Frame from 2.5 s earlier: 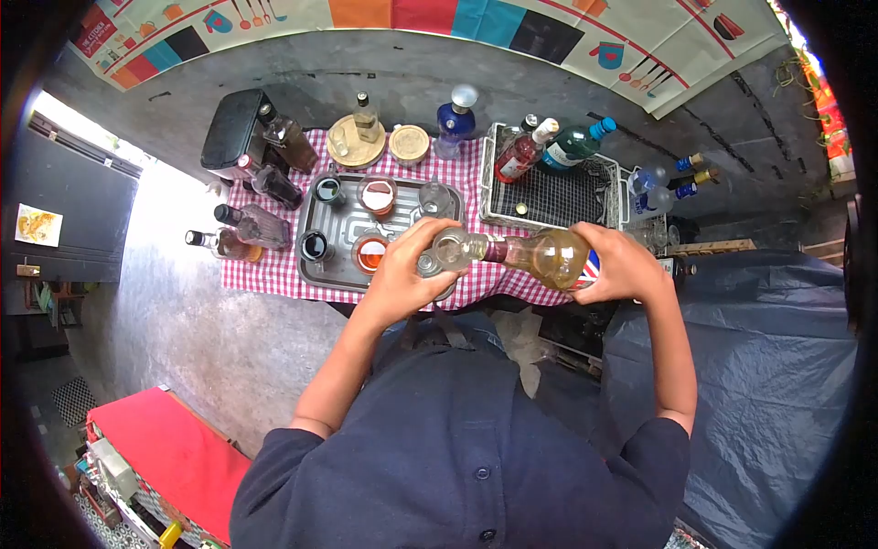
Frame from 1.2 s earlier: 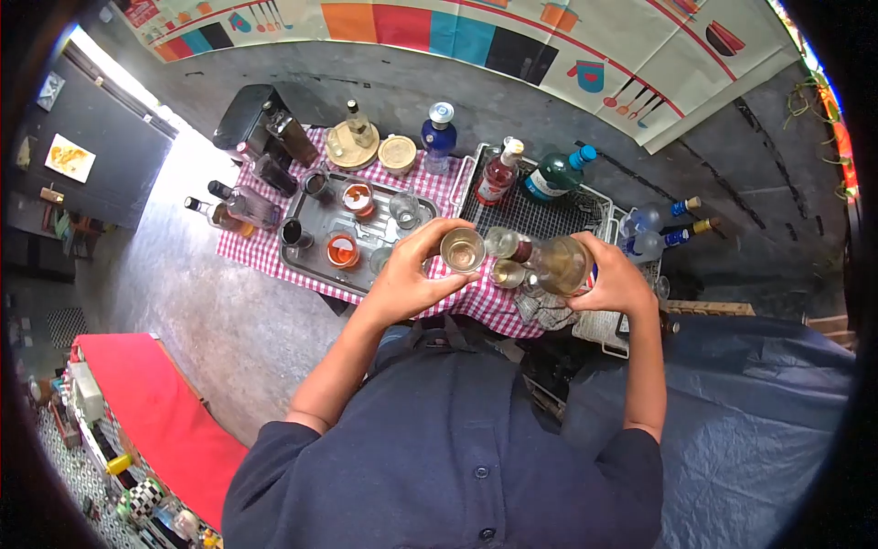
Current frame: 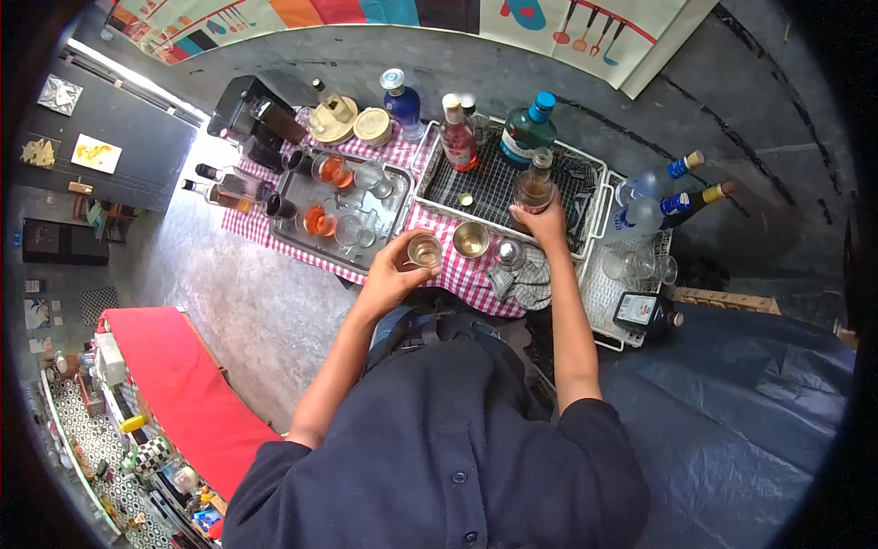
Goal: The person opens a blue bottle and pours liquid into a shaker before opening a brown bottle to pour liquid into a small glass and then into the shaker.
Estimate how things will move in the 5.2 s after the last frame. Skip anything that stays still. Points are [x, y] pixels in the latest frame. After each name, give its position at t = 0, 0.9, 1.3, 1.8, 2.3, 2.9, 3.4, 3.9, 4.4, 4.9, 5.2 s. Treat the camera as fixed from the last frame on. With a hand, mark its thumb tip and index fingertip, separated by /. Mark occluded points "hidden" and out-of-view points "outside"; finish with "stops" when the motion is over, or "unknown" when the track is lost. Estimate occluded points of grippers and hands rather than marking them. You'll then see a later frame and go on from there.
round liquor bottle with Union Jack label: [535, 188] [540, 203] [540, 203] [540, 203] [540, 203] [540, 203] [540, 203] [541, 201] [553, 192] [540, 170] [443, 194]
small clear shot glass: [424, 253] [449, 254] [454, 249] [452, 249] [454, 246] [456, 244] [451, 242] [426, 236] [414, 214] [375, 187] [342, 186]
left hand: [437, 272]/[430, 234] [457, 272]/[454, 238] [463, 268]/[458, 238] [459, 266]/[455, 237] [464, 262]/[455, 238] [467, 259]/[456, 235] [463, 258]/[451, 229] [442, 252]/[422, 222] [429, 230]/[413, 201] [385, 208]/[374, 172] [347, 210]/[341, 168]
right hand: [511, 208]/[537, 183] [542, 262]/[572, 227] [520, 290]/[546, 254] [502, 305]/[523, 268] [497, 307]/[521, 268] [502, 295]/[521, 266] [548, 260]/[567, 233] [516, 223]/[531, 200] [525, 202]/[540, 192] [502, 202]/[534, 163] [436, 243]/[467, 182]

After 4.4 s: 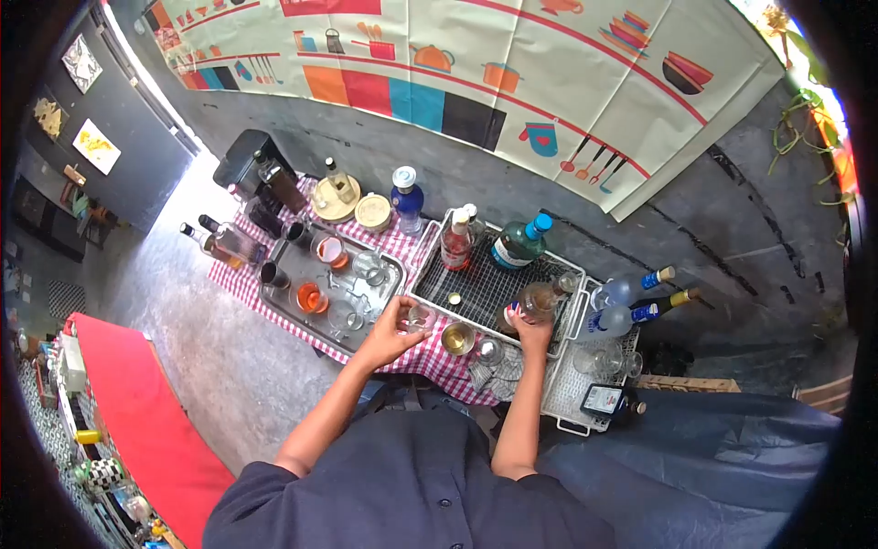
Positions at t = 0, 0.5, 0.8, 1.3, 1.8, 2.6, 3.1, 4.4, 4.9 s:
round liquor bottle with Union Jack label: [538, 302] [537, 297] [456, 315] [411, 341] [390, 333] [373, 332] [373, 333] [385, 335] [429, 351]
small clear shot glass: [416, 317] [388, 293] [361, 291] [337, 294] [313, 288] [296, 291] [295, 293] [308, 296] [340, 310]
left hand: [427, 333]/[415, 304] [395, 314]/[388, 278] [364, 314]/[361, 273] [334, 311]/[343, 274] [312, 306]/[320, 273] [293, 310]/[301, 273] [292, 313]/[301, 278] [304, 316]/[314, 280] [338, 329]/[346, 294]
right hand: [511, 309]/[526, 300] [499, 320]/[529, 286] [442, 353]/[473, 303] [414, 386]/[439, 338] [397, 381]/[424, 334] [389, 377]/[409, 328] [392, 377]/[409, 326] [405, 382]/[425, 333] [450, 396]/[467, 346]

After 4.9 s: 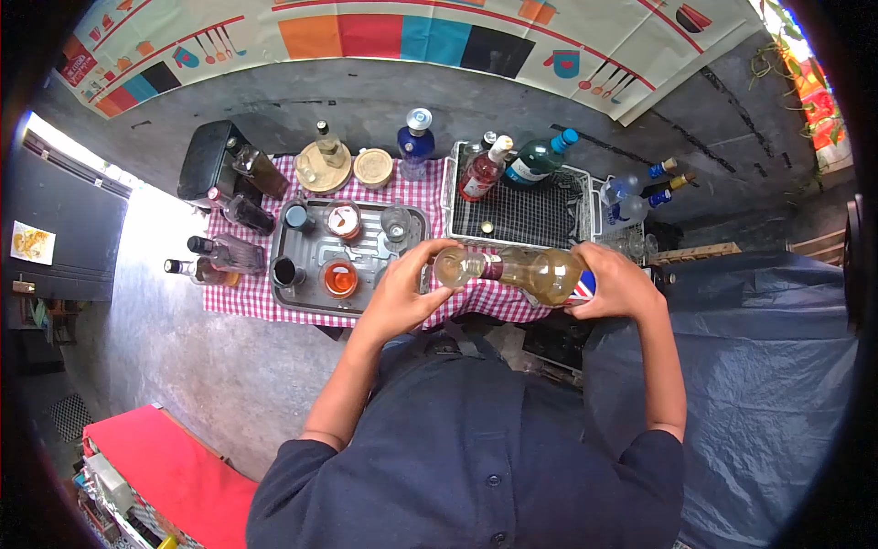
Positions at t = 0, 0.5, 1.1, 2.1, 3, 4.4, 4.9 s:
round liquor bottle with Union Jack label: [547, 274] [580, 256] [570, 209] [560, 212] stops
small clear shot glass: [453, 268] [511, 259] [516, 271] [507, 271] [510, 264] [511, 270] [480, 280]
left hand: [457, 289]/[453, 248] [520, 285]/[510, 237] [525, 289]/[511, 257] [514, 284]/[503, 261] [518, 276]/[504, 254] [516, 279]/[510, 249] [488, 287]/[471, 269]
right hand: [577, 308]/[574, 258] [588, 290]/[584, 240] [558, 229]/[566, 196] [560, 235]/[576, 209] [555, 291]/[567, 257] [531, 307]/[548, 268] [531, 309]/[547, 269]

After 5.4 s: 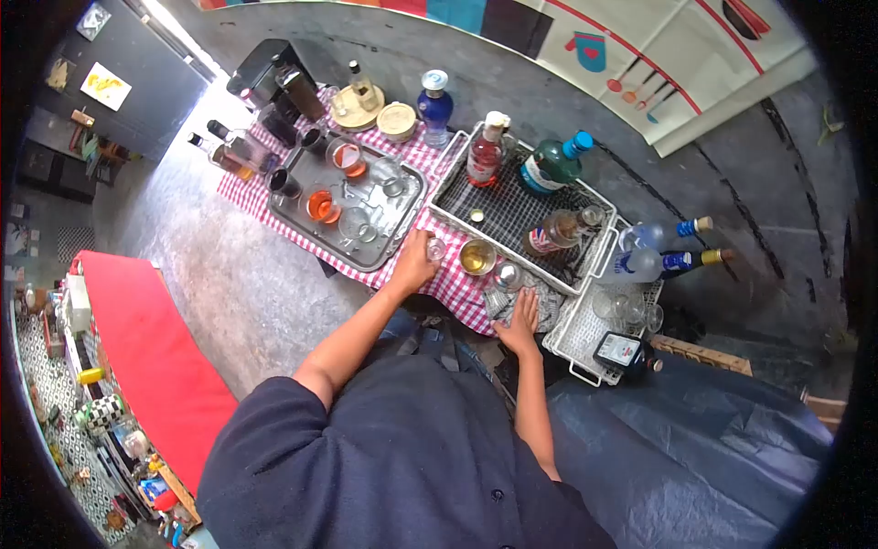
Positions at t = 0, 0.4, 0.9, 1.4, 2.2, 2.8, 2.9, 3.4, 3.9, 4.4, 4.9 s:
square brown Drum whisky bottle: [300, 92] [300, 92] [300, 92] [300, 92] [300, 92] [300, 92] [304, 92] [312, 91] [291, 60] [310, 144] [380, 218]
black bottle cap with gold top: [277, 62] [277, 62] [277, 62] [277, 62] [277, 62] [277, 62] [277, 62] [283, 65] [257, 22] [278, 75] [349, 100]
left hand: [436, 261]/[431, 237] [437, 261]/[429, 235] [443, 253]/[438, 229] [433, 261]/[425, 231] [342, 218]/[348, 201] [209, 167]/[213, 154] [203, 170]/[206, 160] [197, 164]/[201, 154] [174, 145]/[177, 135] [246, 159]/[293, 107] [335, 225]/[361, 185]
right hand: [491, 324]/[525, 287] [498, 322]/[523, 287] [498, 320]/[524, 288] [502, 315]/[524, 288] [436, 246]/[446, 223] [277, 79]/[300, 49] [275, 83]/[302, 51] [280, 91]/[291, 67] [252, 58]/[270, 24] [229, 126]/[271, 73] [340, 144]/[402, 116]

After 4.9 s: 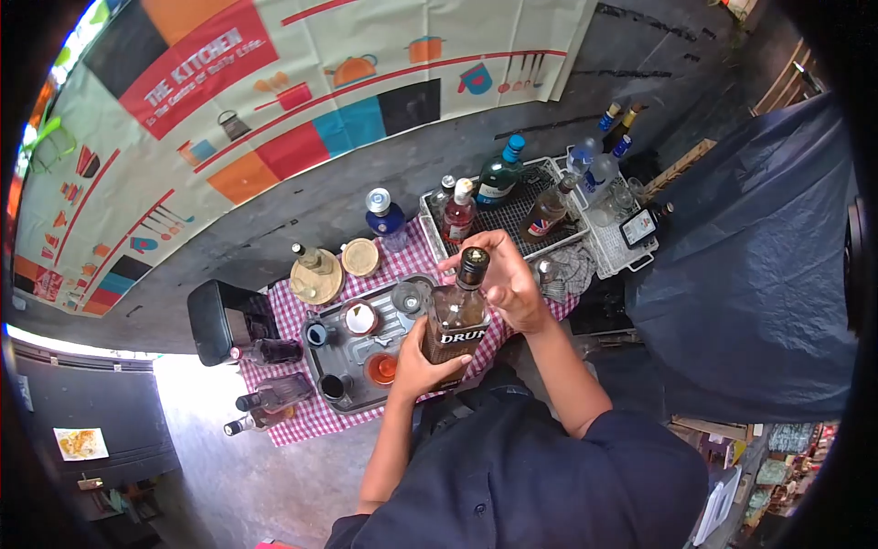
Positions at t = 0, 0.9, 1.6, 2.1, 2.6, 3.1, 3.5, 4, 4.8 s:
square brown Drum whisky bottle: [456, 327] [509, 316] [510, 314] [498, 318] [484, 324] [486, 322] [483, 325] stops
black bottle cap with gold top: [473, 264] [607, 237] [607, 237] [581, 255] [542, 273] [566, 264] [573, 264] [550, 278] [556, 281]
left hand: [469, 358]/[444, 319] [549, 340]/[522, 303] [553, 338]/[521, 302] [532, 349]/[501, 310] [508, 355]/[478, 318] [519, 350]/[487, 313] [520, 354]/[491, 313] [510, 361]/[479, 321] [511, 361]/[480, 322]
right hand: [495, 296]/[469, 243] [611, 247]/[562, 221] [601, 257]/[569, 211] [585, 269]/[549, 228] [548, 290]/[507, 251] [556, 283]/[527, 250] [566, 279]/[539, 256] [538, 303]/[521, 260] [549, 305]/[531, 259]

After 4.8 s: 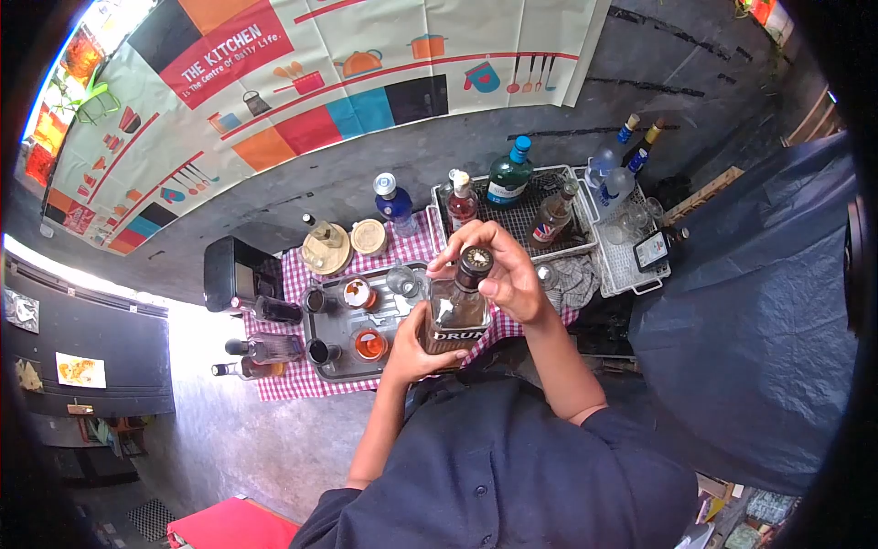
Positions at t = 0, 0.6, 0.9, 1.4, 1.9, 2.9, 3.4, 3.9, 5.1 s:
black bottle cap with gold top: [475, 264] [471, 262] [475, 261] [483, 258] [473, 258] [453, 271] [449, 273] [464, 256] [495, 239]
left hand: [465, 351]/[445, 308] [462, 348]/[440, 305] [463, 347]/[441, 308] [467, 346]/[445, 305] [465, 346]/[443, 304] [454, 355]/[430, 305] [452, 356]/[427, 305] [453, 357]/[428, 308] [480, 357]/[442, 323]
right hand: [477, 291]/[474, 245] [469, 294]/[463, 246] [468, 293]/[472, 247] [475, 290]/[472, 244] [469, 294]/[472, 238] [454, 308]/[450, 246] [450, 301]/[441, 256] [480, 278]/[444, 246] [495, 247]/[493, 230]

